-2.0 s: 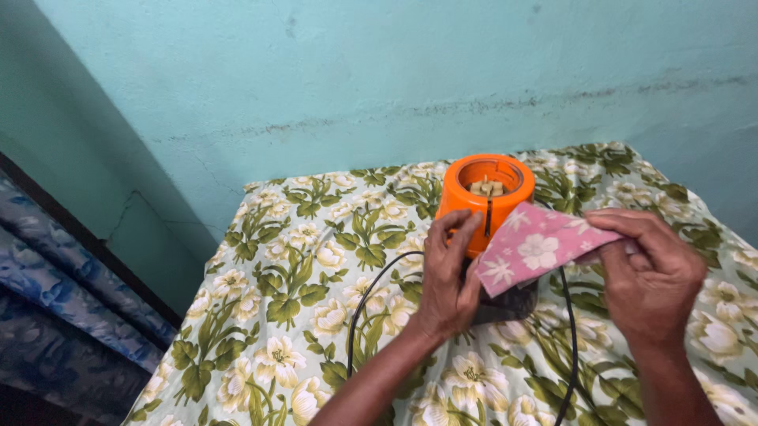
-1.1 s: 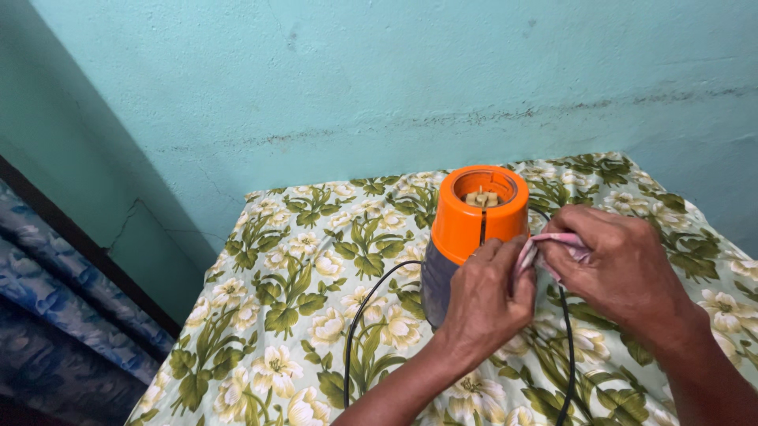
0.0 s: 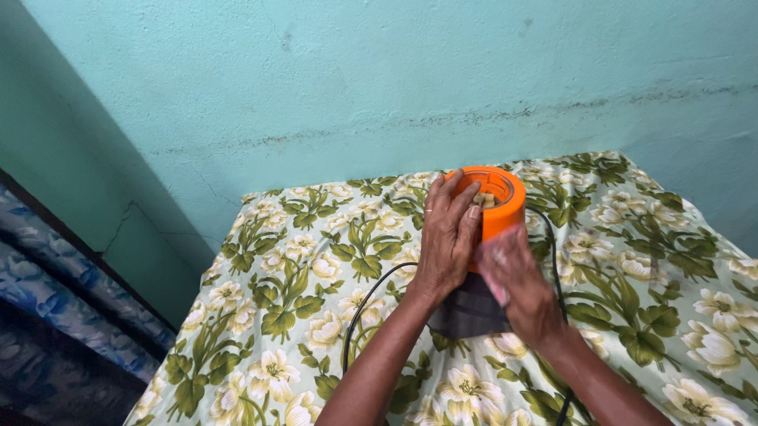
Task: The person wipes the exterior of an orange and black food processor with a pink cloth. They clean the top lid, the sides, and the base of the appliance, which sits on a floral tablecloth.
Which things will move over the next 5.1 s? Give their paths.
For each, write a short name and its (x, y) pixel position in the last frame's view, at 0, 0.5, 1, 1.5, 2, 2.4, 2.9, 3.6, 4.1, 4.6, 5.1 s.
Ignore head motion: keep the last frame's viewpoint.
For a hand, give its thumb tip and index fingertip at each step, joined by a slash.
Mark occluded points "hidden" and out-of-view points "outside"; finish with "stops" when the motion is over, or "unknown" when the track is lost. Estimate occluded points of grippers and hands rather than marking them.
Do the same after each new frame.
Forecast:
pink floral cloth: (500, 263) (489, 264) (517, 240) (522, 210) (511, 215) (505, 234) (482, 270) (483, 256) (504, 226) (486, 256) (492, 256)
left hand: (475, 209)/(475, 186) (467, 213)/(484, 197) (471, 218)/(487, 201) (474, 220)/(485, 202) (461, 228)/(478, 200) (442, 220)/(474, 200) (443, 220)/(472, 203) (450, 224)/(471, 205) stops
right hand: (515, 269)/(485, 247) (498, 273)/(472, 256) (488, 274)/(533, 213) (494, 257)/(529, 193) (481, 268)/(508, 208) (474, 298)/(479, 243) (498, 283)/(481, 267) (506, 273)/(484, 257) (516, 254)/(499, 247) (478, 295)/(476, 280) (516, 278)/(490, 270)

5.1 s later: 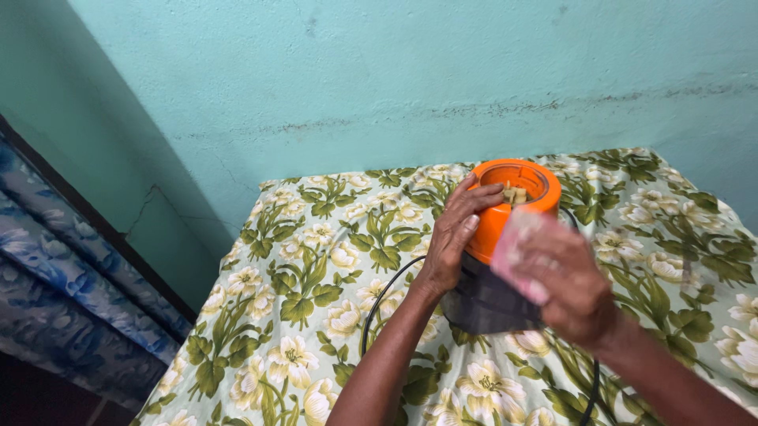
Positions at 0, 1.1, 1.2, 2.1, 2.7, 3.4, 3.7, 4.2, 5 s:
pink floral cloth: (519, 251) (500, 255) (507, 259) (520, 250) (485, 249) (468, 208) (456, 206) (443, 268) (450, 209)
left hand: (476, 219)/(501, 200) (480, 224)/(505, 202) (481, 224)/(505, 201) (474, 284)/(465, 227) (525, 292)/(485, 240) (501, 232)/(456, 190) (473, 205)/(458, 183) (451, 270)/(447, 240) (455, 205)/(468, 194)
right hand: (543, 275)/(516, 265) (487, 292)/(483, 261) (493, 297)/(500, 257) (489, 299)/(510, 252) (520, 262)/(535, 203) (530, 261)/(527, 205) (527, 253)/(527, 207) (526, 251)/(528, 208) (532, 254)/(527, 206)

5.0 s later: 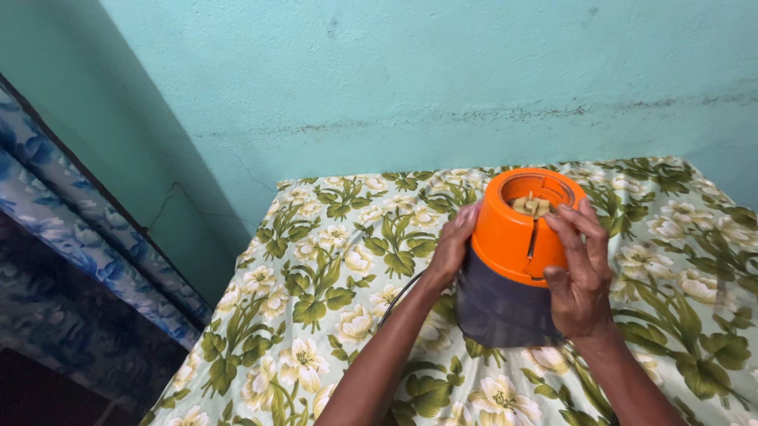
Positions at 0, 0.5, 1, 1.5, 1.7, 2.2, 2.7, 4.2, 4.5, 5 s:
pink floral cloth: (467, 217) (512, 316) (579, 291) (481, 302) (544, 306) (512, 310) (578, 269) (526, 311) (529, 305) (510, 262)
left hand: (472, 213)/(486, 202) (512, 348)/(545, 332) (580, 354)/(572, 331) (470, 329)/(503, 309) (539, 338)/(569, 314) (509, 336)/(540, 314) (576, 324)/(571, 295) (520, 342)/(552, 315) (542, 360)/(558, 303) (541, 326)/(535, 262)
right hand: (553, 267)/(549, 217) (590, 270)/(550, 219) (599, 263)/(555, 216) (601, 270)/(554, 221) (600, 272)/(550, 222) (601, 273)/(551, 220) (607, 271)/(553, 221) (594, 271)/(550, 220) (594, 273)/(551, 219) (591, 277)/(552, 220)

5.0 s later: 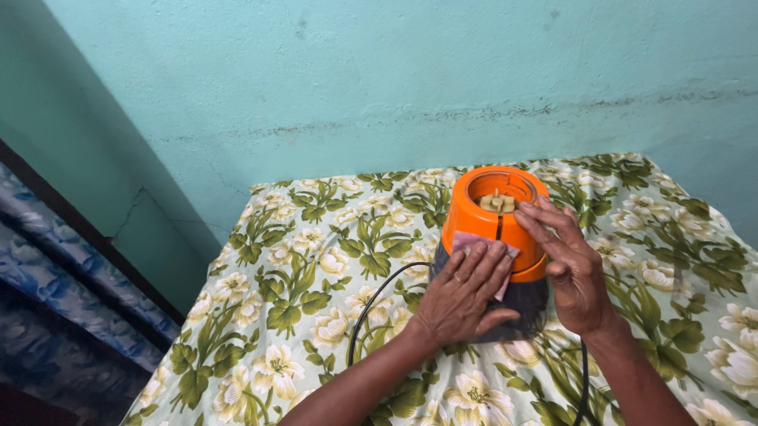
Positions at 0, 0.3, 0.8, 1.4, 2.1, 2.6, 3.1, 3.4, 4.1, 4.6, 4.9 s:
pink floral cloth: (484, 258) (479, 268) (466, 249) (446, 258) (437, 272) (430, 267) (430, 270) (480, 297) (513, 322) (542, 297) (473, 313)
left hand: (515, 319)/(508, 257) (524, 317)/(507, 260) (485, 262)/(452, 214) (452, 270)/(443, 230) (450, 277)/(433, 245) (438, 270)/(430, 245) (444, 277)/(428, 241) (488, 307)/(467, 261) (501, 344)/(539, 329) (530, 346)/(541, 321) (478, 334)/(498, 316)
right hand: (556, 270)/(521, 216) (552, 268)/(521, 215) (550, 269)/(523, 217) (553, 268)/(522, 217) (548, 266)/(524, 216) (547, 264)/(521, 216) (542, 263)/(521, 216) (544, 264)/(523, 215) (548, 266)/(521, 218) (555, 268)/(523, 218) (557, 269)/(524, 219)

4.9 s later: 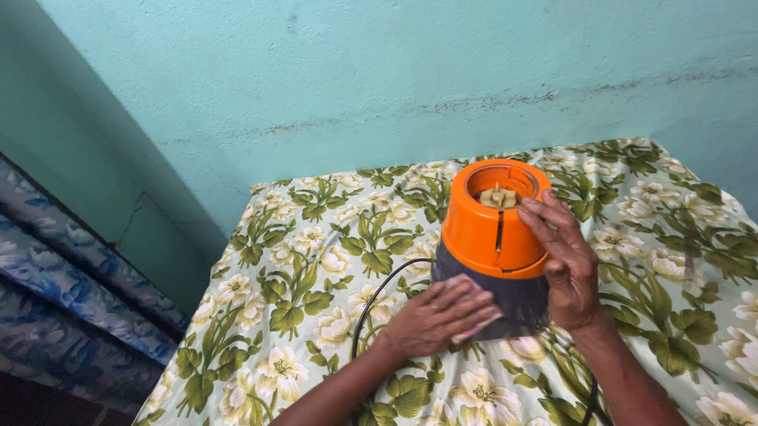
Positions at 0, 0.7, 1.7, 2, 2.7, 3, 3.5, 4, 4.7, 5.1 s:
pink floral cloth: (473, 306) (509, 307) (435, 224) (453, 260) (444, 287) (449, 288) (625, 252) (534, 242) (536, 225) (537, 247)
left hand: (478, 328)/(498, 309) (508, 334)/(536, 314) (430, 226)/(443, 209) (460, 267)/(446, 226) (445, 303)/(444, 258) (447, 307)/(446, 259) (530, 307)/(531, 255) (503, 251)/(503, 206) (497, 247)/(503, 210) (506, 277)/(499, 235)
right hand: (557, 263)/(521, 209) (555, 269)/(520, 211) (558, 267)/(522, 213) (560, 270)/(523, 214) (555, 270)/(521, 212) (517, 306)/(524, 242) (648, 255)/(648, 242) (506, 288)/(542, 224) (510, 289)/(545, 216) (508, 302)/(542, 235)

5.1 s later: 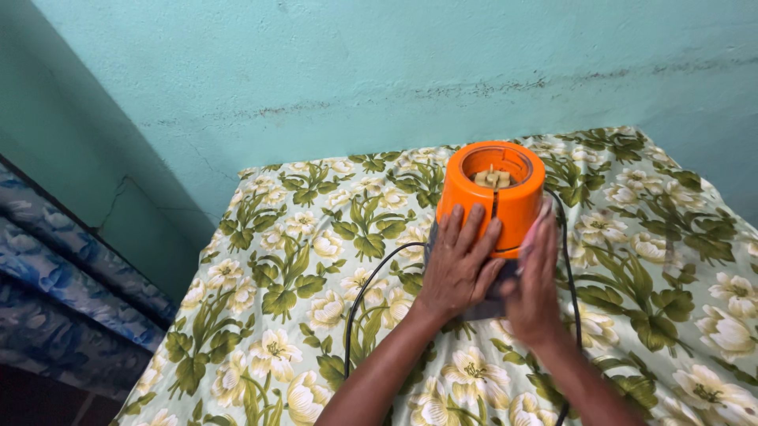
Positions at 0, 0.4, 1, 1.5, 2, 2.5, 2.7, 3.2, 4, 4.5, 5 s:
pink floral cloth: (534, 232) (553, 206) (547, 223) (541, 225) (537, 238) (544, 245) (539, 246) (530, 246) (541, 259) (518, 258) (531, 254)
left hand: (502, 262)/(496, 220) (499, 281)/(498, 247) (497, 289)/(495, 254) (491, 293)/(489, 252) (482, 300)/(477, 260) stops
right hand: (505, 285)/(538, 221) (551, 225)/(548, 181) (566, 236)/(556, 184) (506, 285)/(549, 219) (495, 283)/(547, 221) (507, 263)/(558, 223) (504, 272)/(556, 225) (493, 284)/(536, 230) (545, 267)/(541, 246) (508, 271)/(499, 262) (484, 299)/(528, 243)

